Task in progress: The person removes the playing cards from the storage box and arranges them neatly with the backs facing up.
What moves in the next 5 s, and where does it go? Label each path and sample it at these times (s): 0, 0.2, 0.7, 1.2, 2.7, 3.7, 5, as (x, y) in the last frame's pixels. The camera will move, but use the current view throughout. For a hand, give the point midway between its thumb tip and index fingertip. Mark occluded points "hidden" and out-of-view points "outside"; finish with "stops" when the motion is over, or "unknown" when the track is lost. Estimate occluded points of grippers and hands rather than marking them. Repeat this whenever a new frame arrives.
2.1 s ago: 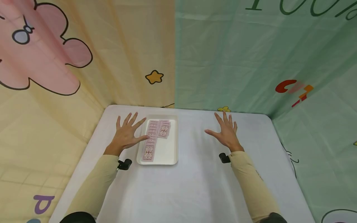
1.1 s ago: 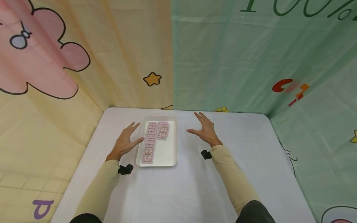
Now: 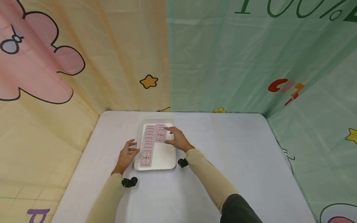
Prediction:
pink-backed playing card: (146, 159) (146, 159) (146, 159) (146, 159) (146, 159) (150, 155) (180, 130)
left hand: (135, 145) (135, 146) (135, 150) stops
right hand: (163, 135) (159, 138) (154, 144) (149, 149) (146, 157) (150, 151) (182, 126)

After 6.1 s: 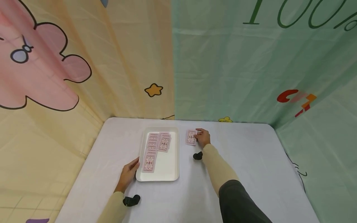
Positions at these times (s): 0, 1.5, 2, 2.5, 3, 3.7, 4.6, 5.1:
pink-backed playing card: (149, 164) (149, 164) (149, 164) (149, 164) (149, 164) (149, 164) (151, 163) (156, 159)
right hand: (193, 133) (179, 140) (166, 146) (155, 153) (150, 158) (148, 161) (149, 158) (155, 153)

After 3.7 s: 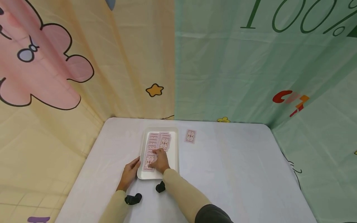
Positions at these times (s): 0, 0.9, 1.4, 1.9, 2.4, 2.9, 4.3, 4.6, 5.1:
pink-backed playing card: (150, 162) (152, 161) (157, 157) (166, 152) (176, 147) (189, 141) (203, 137) stops
right hand: (149, 160) (150, 157) (156, 152) (165, 147) (176, 141) (190, 135) (205, 132) stops

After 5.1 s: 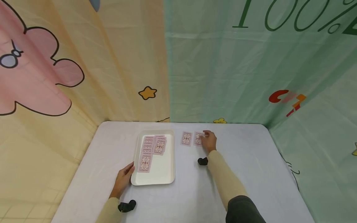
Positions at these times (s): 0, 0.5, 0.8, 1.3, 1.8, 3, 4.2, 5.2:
pink-backed playing card: (145, 164) (145, 164) (145, 164) (145, 164) (145, 164) (144, 163) (146, 167) (160, 156)
right hand: (201, 134) (186, 138) (177, 140) (163, 143) (152, 151) (143, 161) (145, 161) (160, 150)

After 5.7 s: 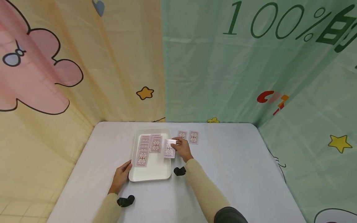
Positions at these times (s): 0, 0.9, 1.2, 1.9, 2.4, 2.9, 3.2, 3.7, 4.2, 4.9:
pink-backed playing card: (170, 149) (181, 152) stops
right hand: (170, 143) (182, 147) (182, 148) (184, 148) (175, 145) (161, 144) (152, 147) (144, 152) (141, 155) (141, 158)

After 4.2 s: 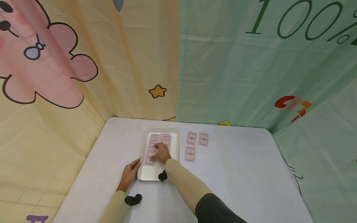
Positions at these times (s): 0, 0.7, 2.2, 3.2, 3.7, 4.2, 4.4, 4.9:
pink-backed playing card: (150, 157) (150, 159) (152, 159) (176, 149) (189, 150) (199, 152) (202, 154) (204, 156)
right hand: (150, 154) (150, 157) (150, 153) (175, 144) (188, 144) (199, 145) (203, 147) (204, 151)

